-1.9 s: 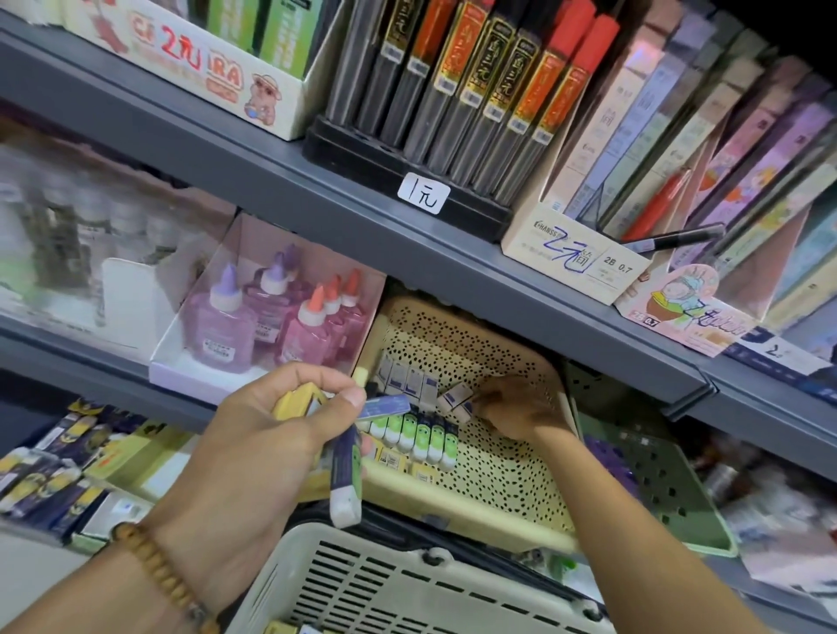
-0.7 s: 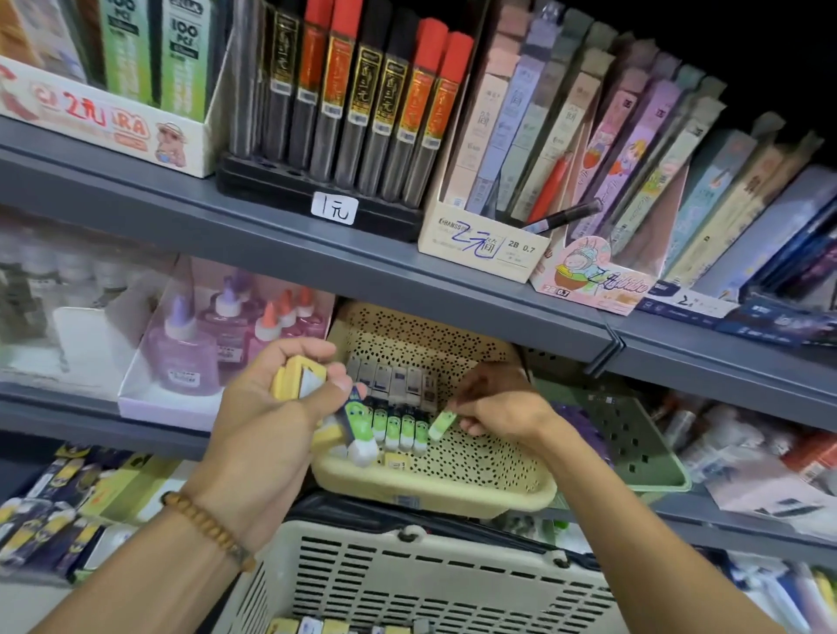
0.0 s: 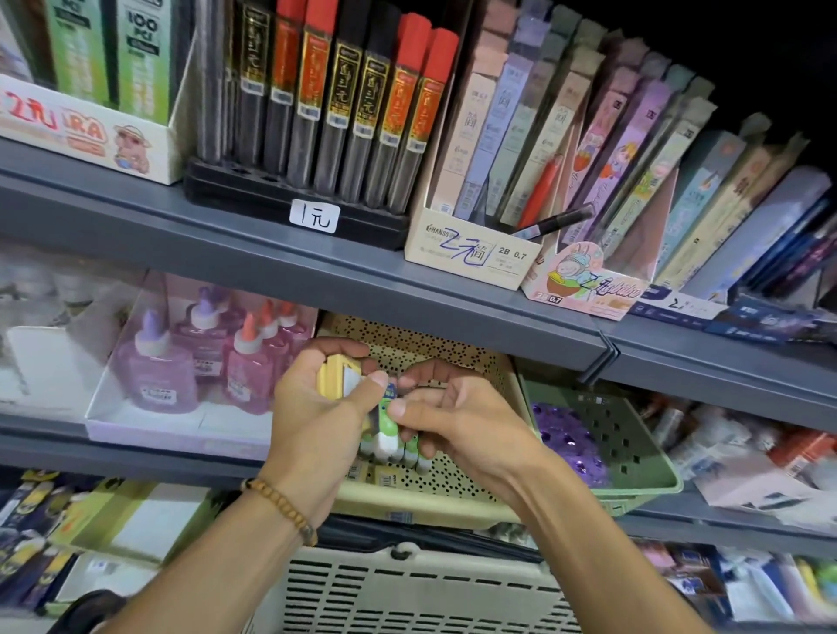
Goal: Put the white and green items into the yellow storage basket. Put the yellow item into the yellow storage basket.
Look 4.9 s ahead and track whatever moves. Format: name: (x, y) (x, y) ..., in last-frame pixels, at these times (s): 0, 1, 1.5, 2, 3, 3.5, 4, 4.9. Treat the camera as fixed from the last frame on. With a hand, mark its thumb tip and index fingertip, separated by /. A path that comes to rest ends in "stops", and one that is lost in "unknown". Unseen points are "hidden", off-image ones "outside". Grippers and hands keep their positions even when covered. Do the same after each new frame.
green and navy eraser: (387, 422) (441, 450) stops
yellow eraser: (340, 378) (290, 386) (385, 390) (404, 478) (402, 478) (402, 478) hidden hidden
yellow eraser: (323, 434) (318, 422) (336, 403) (344, 406) (429, 481) (426, 482) hidden hidden
yellow eraser: hidden (270, 392) (308, 434) (296, 403) (328, 412) (348, 420) (331, 460) hidden
left hand: (386, 373)/(369, 369) (337, 395)/(324, 359) (340, 397)/(345, 376) (349, 408)/(347, 378) (336, 400)/(352, 385) (362, 416)/(360, 397) (268, 420)/(292, 417) outside
right hand: (381, 414)/(395, 394) (401, 393)/(400, 398) (384, 395)/(387, 369) (414, 473)/(407, 466) (437, 479)/(434, 475) (381, 396)/(373, 392) (342, 452)/(336, 454) outside

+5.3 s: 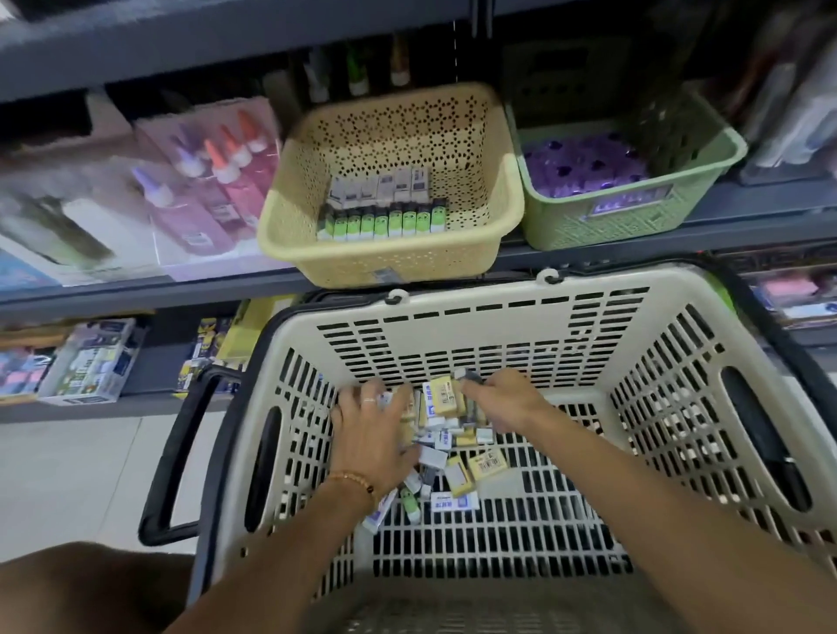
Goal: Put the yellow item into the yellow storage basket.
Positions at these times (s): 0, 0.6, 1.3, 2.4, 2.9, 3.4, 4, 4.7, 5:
yellow eraser: (443, 396) (462, 395) (478, 410) (331, 190) (328, 237) (308, 235) stops
white eraser with blue label: hidden hidden hidden (226, 302) (225, 276) (231, 265) (257, 239) (348, 191) (327, 184)
green and navy eraser: hidden hidden hidden (172, 191) (148, 180) (147, 172) (116, 167) (135, 166) (144, 169)
yellow eraser: hidden hidden hidden hidden hidden hidden (190, 192) (201, 199) (208, 205)
bunch of yellow erasers: hidden hidden (413, 411) (220, 278) (202, 255) (199, 254) (191, 237) (185, 247) (192, 249)
yellow eraser: hidden hidden hidden (186, 209) (162, 201) (159, 199) (137, 200) (149, 195) (158, 196)
left hand: (420, 451)/(405, 388) (418, 448)/(420, 388) (413, 435)/(419, 390) (241, 253)/(214, 168) (223, 235)/(201, 160) (214, 227)/(199, 155) (186, 200)/(162, 145) (200, 222)/(188, 149) (206, 222)/(201, 146)
right hand: (459, 384)/(479, 406) (447, 403)/(475, 398) (464, 401)/(466, 405) (360, 194)/(349, 180) (365, 247)/(353, 238) (371, 249)/(360, 243) (248, 253)/(249, 213) (354, 187)/(349, 180) (253, 142)/(267, 157)

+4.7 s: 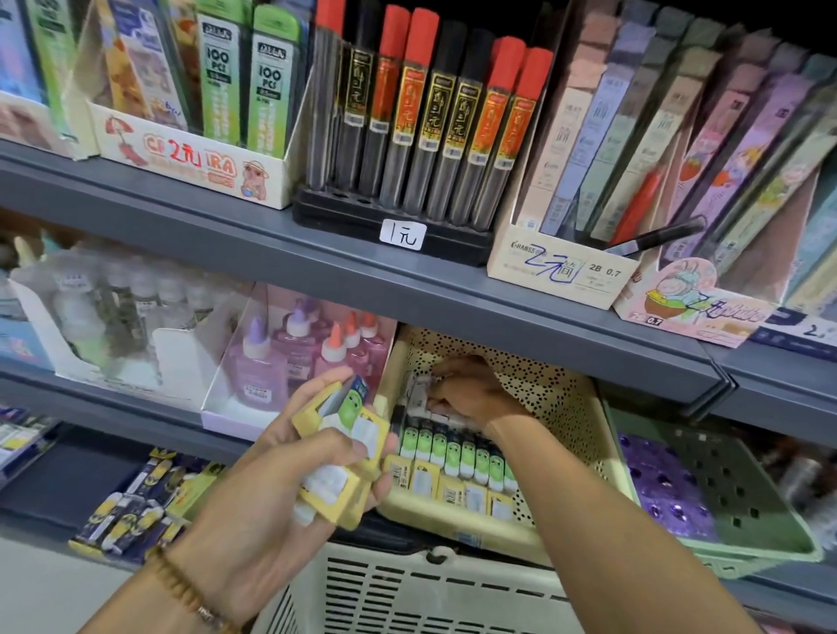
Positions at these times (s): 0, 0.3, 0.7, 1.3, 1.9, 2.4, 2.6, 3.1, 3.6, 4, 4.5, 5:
green and navy eraser: (349, 405) (362, 416) (437, 369) (411, 436) (416, 445) stops
yellow eraser: (369, 435) (379, 450) (368, 438) (370, 433) (414, 410) (473, 482) (475, 497) hidden hidden hidden hidden hidden
bunch of yellow erasers: (330, 485) (340, 495) (332, 483) (336, 484) (348, 483) (348, 471) (363, 472) (367, 471) (394, 473) (418, 454) (498, 464) (431, 470)
yellow eraser with barcode: (353, 510) (360, 527) (340, 521) (336, 521) (345, 524) (358, 514) (372, 514) (347, 498) (372, 512) (378, 501) (371, 503) (351, 492)
yellow eraser: (316, 409) (329, 418) (323, 413) (318, 413) (330, 421) (332, 411) (340, 411) (306, 408) (348, 425) (350, 421) (345, 420) (322, 413)
white eraser with blue label: (303, 514) (311, 525) (300, 517) (300, 518) (312, 524) (319, 516) (335, 517) (319, 486) (326, 495) (332, 503) (341, 514) (319, 490)
left hand: (367, 469)/(371, 371) (381, 479)/(388, 378) (371, 461)/(379, 382) (372, 450)/(380, 392) (383, 446)/(388, 392) (360, 409)/(377, 387) (369, 412)/(387, 386) (340, 402)/(358, 381) (386, 419)/(389, 383) (383, 407)/(389, 385) (381, 413)/(397, 407) (347, 397)/(364, 391)
right hand: (429, 395)/(427, 386) (408, 366)/(407, 377) (454, 364)/(449, 361) (422, 428)/(418, 417) (414, 404)/(417, 401) (483, 469)/(479, 466) (486, 494)/(480, 503) (368, 464)/(364, 454) (382, 450)/(383, 439) (404, 440)/(402, 433) (484, 444)/(483, 438) (406, 483)/(431, 457)

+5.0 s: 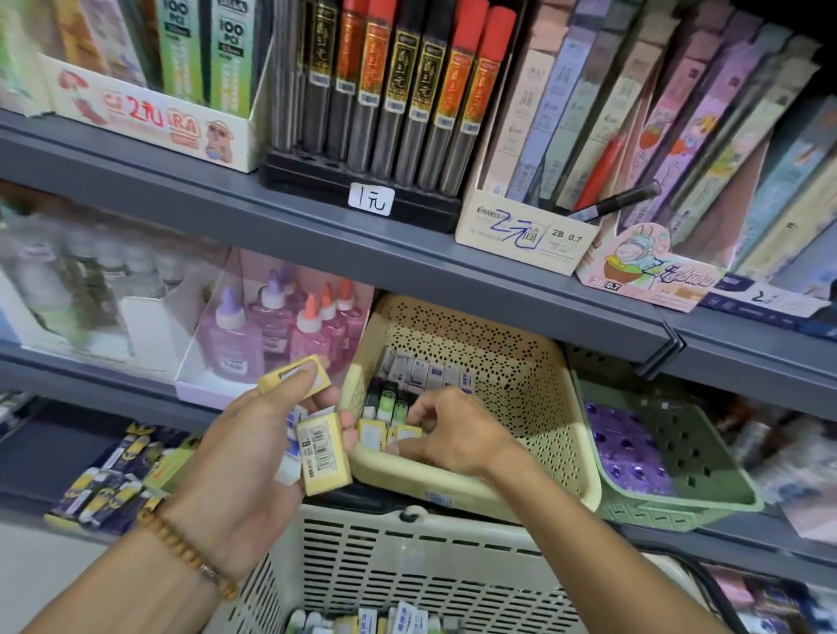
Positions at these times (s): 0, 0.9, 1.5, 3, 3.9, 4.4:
yellow eraser with barcode: (323, 452) (470, 416) hidden hidden hidden hidden
yellow eraser: (294, 378) (315, 381) (367, 407) hidden hidden hidden
white eraser with blue label: (292, 451) (316, 448) (346, 475) (485, 402) stops
left hand: (319, 362)/(337, 357) (335, 368)/(350, 382) (388, 407)/(395, 411) (427, 460)/(423, 444) (427, 459)/(421, 451) (427, 459)/(433, 446)
right hand: (380, 448)/(406, 424) (465, 408)/(466, 399) (412, 403)/(404, 410) (509, 389)/(501, 384) (480, 389)/(475, 393) (494, 370)/(480, 364)

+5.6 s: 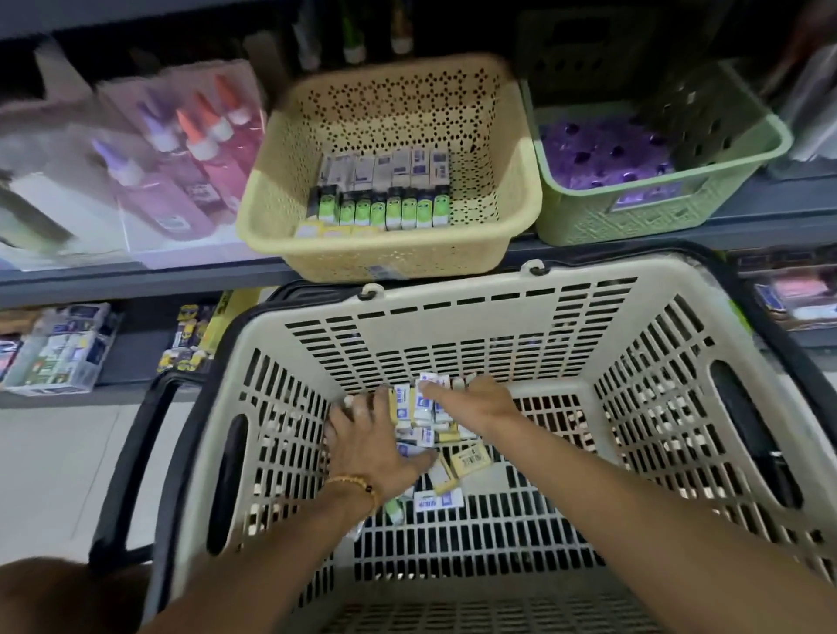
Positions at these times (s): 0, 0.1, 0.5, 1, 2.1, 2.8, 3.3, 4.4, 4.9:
yellow eraser: hidden hidden hidden (445, 410) (472, 395) (348, 178) (393, 234) hidden hidden
bunch of white erasers: (430, 392) (432, 393) (442, 394) (470, 397) (499, 392) (46, 44) (277, 154) (271, 116) (295, 125)
bunch of yellow and white erasers: hidden hidden (415, 411) (421, 411) (413, 410) (260, 290) (212, 220) (167, 207) (162, 203)
green and navy eraser: hidden hidden hidden hidden hidden (279, 366) (245, 294) (214, 279) (211, 273)
left hand: (436, 450)/(382, 386) (443, 446)/(386, 389) (447, 428)/(404, 398) (445, 431)/(414, 396) (428, 431)/(420, 406) (308, 307)/(288, 271) (265, 232)/(233, 186) (217, 208)/(195, 181) (213, 202)/(189, 183)
right hand: (419, 379)/(456, 405) (418, 388)/(454, 408) (427, 390)/(463, 403) (448, 408)/(473, 415) (478, 408)/(470, 380) (356, 185)/(359, 158) (400, 242)/(412, 220) (345, 143)/(359, 143) (371, 150)/(382, 149)

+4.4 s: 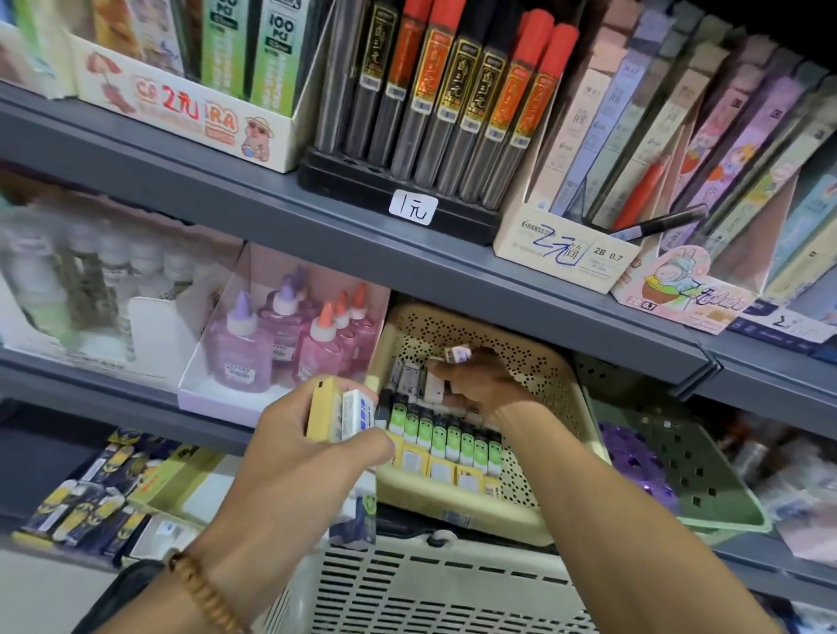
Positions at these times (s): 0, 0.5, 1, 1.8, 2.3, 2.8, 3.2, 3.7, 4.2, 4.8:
bunch of white erasers: (447, 369) (453, 376) (448, 367) (462, 371) (471, 387) (457, 391) (428, 382) stops
bunch of yellow and white erasers: (343, 421) (341, 416) (340, 416) (343, 416) (346, 417) (347, 419) (345, 419) (335, 419) (325, 428) (350, 428)
green and navy eraser: (364, 518) (364, 510) (364, 509) (368, 510) (372, 511) (373, 511) (371, 511) (368, 506) (363, 447) (422, 409)
left hand: (393, 442)/(383, 409) (392, 434)/(380, 412) (391, 432)/(381, 405) (395, 429)/(382, 396) (399, 434)/(388, 411) (399, 433)/(388, 407) (397, 435)/(386, 409) (392, 427)/(380, 413) (355, 372)/(335, 389) (399, 409)/(378, 391)
right hand: (426, 363)/(437, 368) (441, 375)/(449, 377) (426, 374)/(441, 373) (434, 374)/(442, 391) (456, 381)/(469, 391) (464, 393)/(468, 373) (441, 396)/(435, 378) (406, 436)/(409, 399) (371, 446)/(394, 423) (436, 399)/(432, 388)

